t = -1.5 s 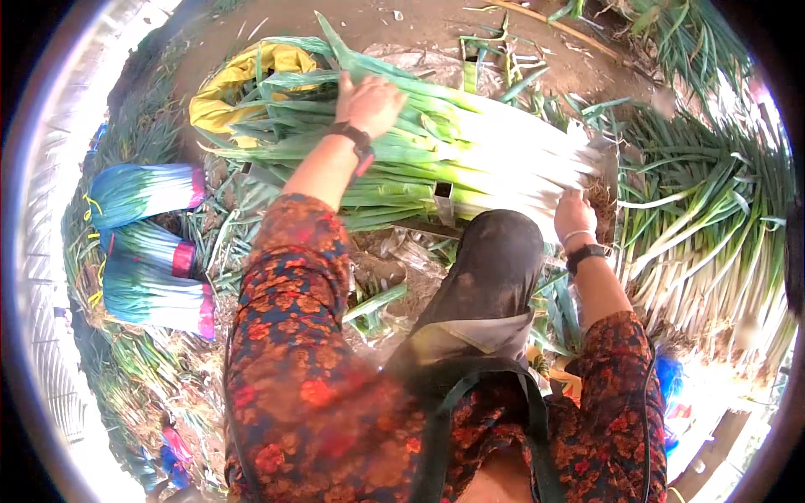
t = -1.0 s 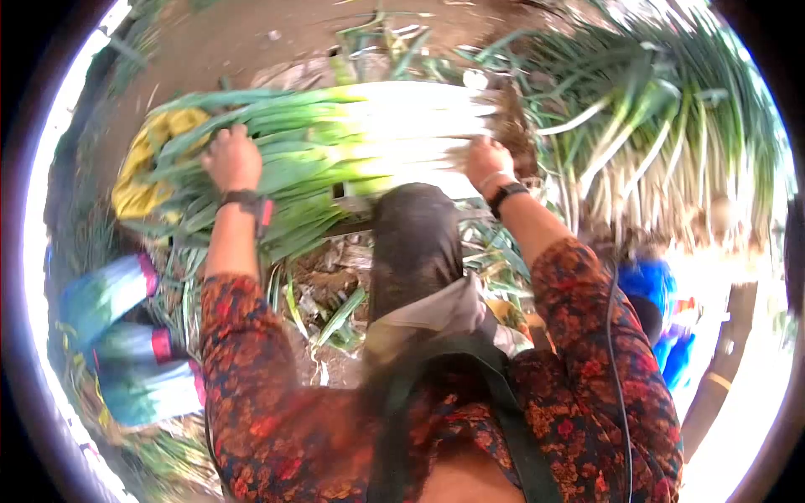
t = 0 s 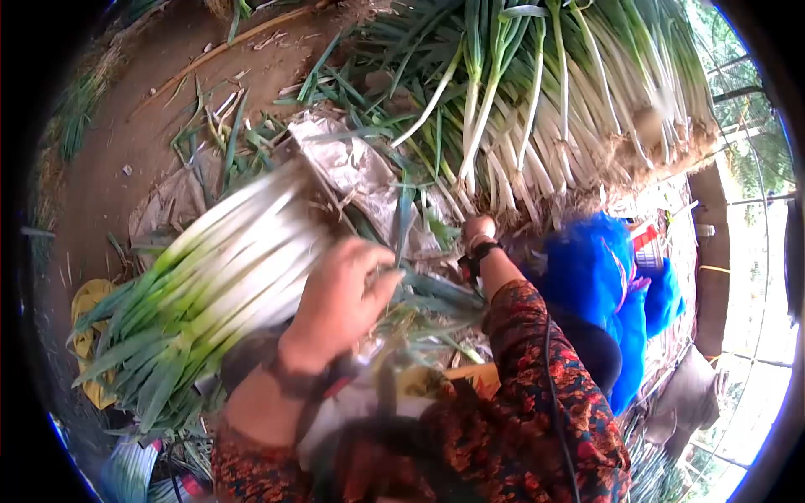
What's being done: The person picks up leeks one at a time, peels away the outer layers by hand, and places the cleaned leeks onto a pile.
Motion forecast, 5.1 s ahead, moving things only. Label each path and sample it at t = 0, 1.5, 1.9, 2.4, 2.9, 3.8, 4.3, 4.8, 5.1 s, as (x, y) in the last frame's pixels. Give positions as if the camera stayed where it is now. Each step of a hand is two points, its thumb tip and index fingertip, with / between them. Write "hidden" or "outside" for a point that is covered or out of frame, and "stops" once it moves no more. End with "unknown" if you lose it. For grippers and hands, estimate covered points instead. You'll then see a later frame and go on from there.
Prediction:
leek with white stalk and green leaves: (472, 107) (205, 292) (203, 229) (200, 237) (212, 239) (201, 226) (214, 216) stops
thick leek with green leaves: (489, 94) (489, 94) (489, 94) (489, 94) (489, 94) (489, 94) (489, 94) (414, 177) (416, 157)
left hand: (399, 279)/(390, 264) (132, 321)/(136, 318) (154, 294)/(146, 277) (161, 298)/(155, 286) (144, 323)/(132, 297) (126, 307)/(116, 299) (417, 301)/(414, 279) (419, 282)/(415, 263) (414, 259)/(409, 250)
right hand: (464, 225)/(467, 222) (274, 345)/(256, 318) (268, 196)/(274, 187) (275, 185)/(278, 181) (271, 190)/(273, 181) (279, 189)/(284, 184) (421, 199)/(422, 199) (403, 247)/(418, 241) (390, 254)/(384, 253)

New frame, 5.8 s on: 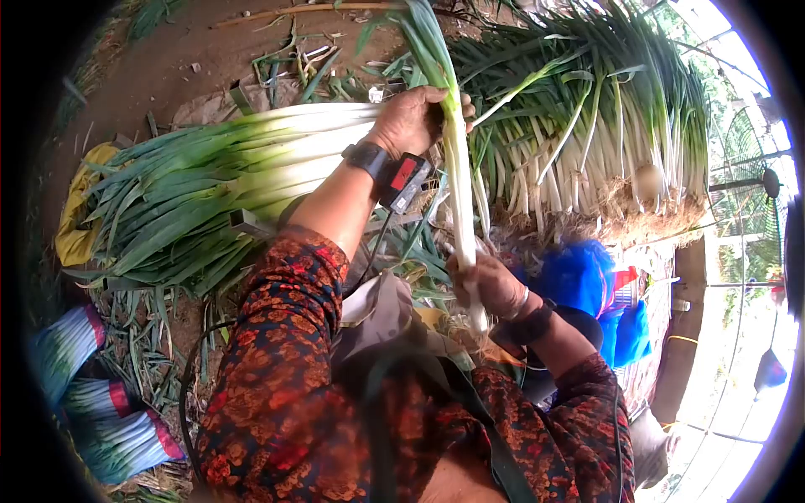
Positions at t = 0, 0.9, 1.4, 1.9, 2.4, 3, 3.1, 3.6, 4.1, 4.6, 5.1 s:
thick leek with green leaves: (455, 145) (459, 128) (416, 142) (394, 131) (384, 137) (210, 135) (241, 126) (275, 129) (331, 121) (331, 121) hidden
pair of slender leeks: hidden hidden hidden hidden hidden hidden hidden hidden (596, 137) (593, 130) (567, 136)
left hand: (444, 85)/(459, 83) (456, 158)/(465, 155) (428, 86)/(432, 99) (378, 60)/(399, 75) (378, 78)/(377, 90) (170, 135)/(184, 143) (214, 151)/(211, 155) (228, 151)/(225, 135) (324, 93)/(323, 82) (499, 213)/(497, 203) (493, 207)/(496, 194)
right hand: (459, 274)/(448, 274) (452, 232)/(442, 231) (427, 220)/(420, 226) (479, 243)/(478, 229) (454, 227)/(453, 216) (322, 125)/(312, 109) (348, 114)/(343, 103) (368, 126)/(366, 120) (441, 158)/(439, 149) (580, 163)/(582, 168) (537, 170)/(545, 178)

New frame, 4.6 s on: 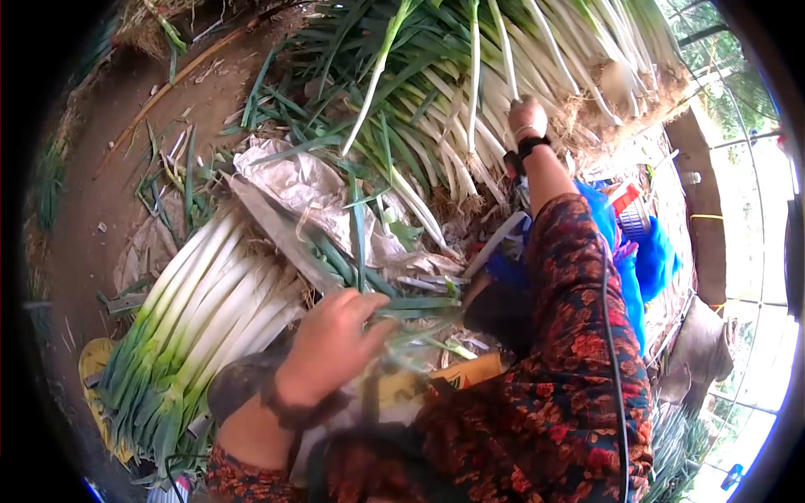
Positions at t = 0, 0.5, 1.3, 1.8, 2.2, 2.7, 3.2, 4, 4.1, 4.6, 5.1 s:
pair of slender leeks: (507, 50) (476, 76) (336, 265) (240, 401) (129, 440) (192, 360) (202, 320) (202, 320) hidden hidden hidden
pair of leeks with bushy roots: hidden hidden hidden hidden hidden hidden (570, 35) (526, 15) (520, 23) (410, 163) (446, 199)
left hand: (390, 332)/(386, 308) (379, 326)/(379, 296) (337, 236)/(372, 239) (155, 327)/(164, 310) (102, 441)/(99, 419) (165, 383)/(154, 373) (147, 388)/(142, 362) (380, 295)/(377, 281) (385, 295)/(381, 280) (385, 303)/(381, 291) (359, 311)/(355, 299)
right hand: (511, 101)/(517, 106) (461, 136)/(477, 138) (413, 338)/(398, 320) (425, 427)/(419, 406) (196, 359)/(181, 344) (258, 267)/(255, 253) (343, 217)/(332, 202) (531, 82)/(542, 88) (514, 89)/(525, 96) (416, 243)/(428, 246) (434, 270)/(443, 273)

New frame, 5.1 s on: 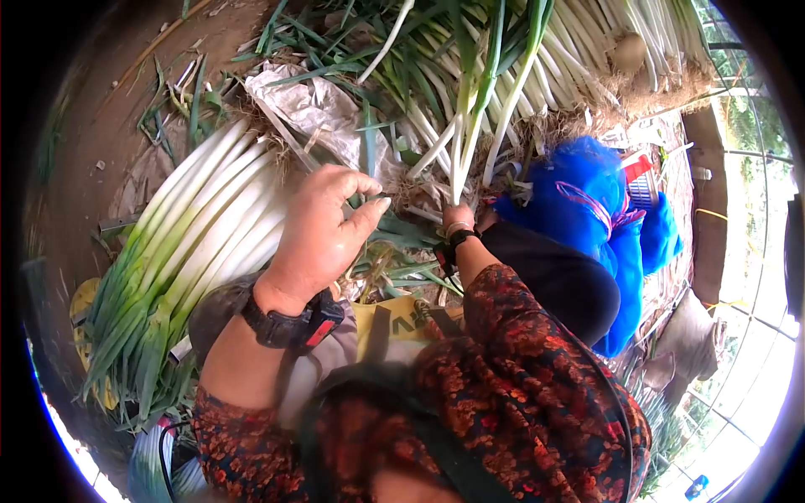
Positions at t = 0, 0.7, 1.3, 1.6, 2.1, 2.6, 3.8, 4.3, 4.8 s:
pair of leeks with bushy roots: (468, 119) outside outside outside (203, 476) (215, 461) (199, 255) (196, 255) (182, 265)
left hand: (376, 204)/(372, 190) (349, 153)/(395, 173) (304, 189)/(279, 174) (253, 197)/(237, 172) (200, 170)/(205, 159) (197, 242)/(209, 201) (114, 213)/(123, 194) (103, 220)/(119, 195) (86, 263)/(106, 236)
right hand: (442, 202)/(451, 206) (405, 341)/(365, 312) (365, 320)/(363, 307) (386, 348)/(371, 317) (403, 308)/(402, 298) (325, 311)/(310, 306) (459, 205)/(448, 208) (321, 227)/(316, 204) (404, 247)/(404, 227)

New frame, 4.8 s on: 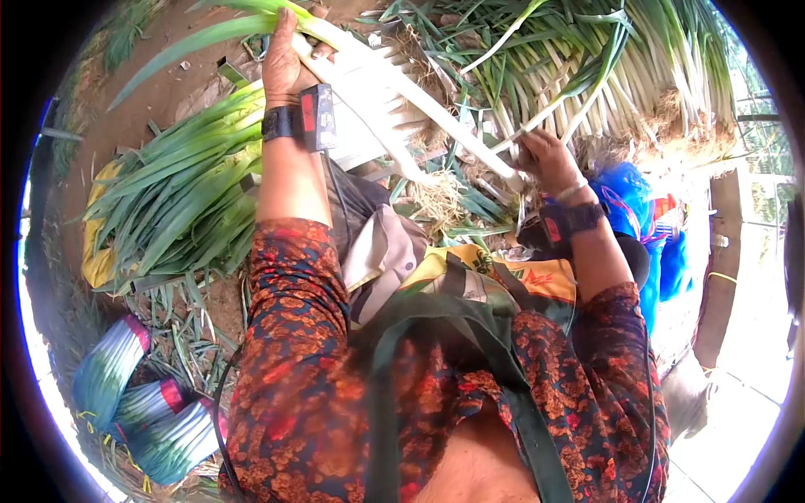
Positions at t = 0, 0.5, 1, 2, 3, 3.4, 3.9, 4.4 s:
pair of leeks with bushy roots: (358, 75) (372, 63) (376, 69) (336, 60) (259, 67) (279, 74) (275, 74) (273, 81)
left hand: (285, 16)/(314, 17) (354, 10)/(351, 11) (350, 8)/(351, 11) (329, 28)/(327, 30) (228, 86)/(215, 63) (217, 105)/(219, 81) (219, 105)/(222, 84) (224, 94)/(223, 87)
right hand: (514, 151)/(515, 141) (476, 131)/(471, 129) (456, 152)/(459, 144) (424, 155)/(434, 114) (354, 41)/(345, 24) (373, 54)/(367, 44) (371, 49)/(359, 37) (373, 58)/(357, 47)

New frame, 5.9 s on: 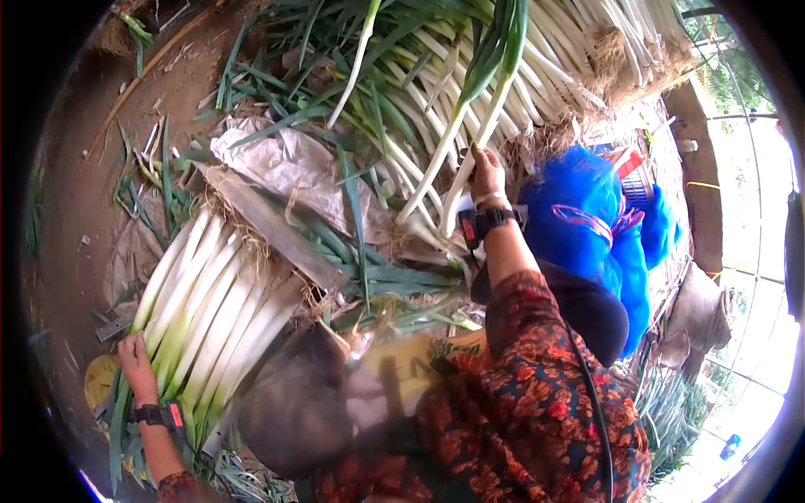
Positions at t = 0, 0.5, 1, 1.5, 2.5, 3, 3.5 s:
long leek with loose outer skin: (487, 126) (394, 189) (203, 501) outside outside outside outside
left hand: (137, 339)/(138, 337) (138, 335)/(134, 326) (181, 428)/(165, 410) (234, 483)/(215, 471) outside outside (218, 492)/(194, 493)
right hand: (476, 146)/(470, 149) (416, 195)/(405, 204) (264, 422)/(232, 412) (357, 367)/(334, 373) (391, 403)/(370, 385) (387, 330)/(387, 320) (372, 393)/(353, 358)

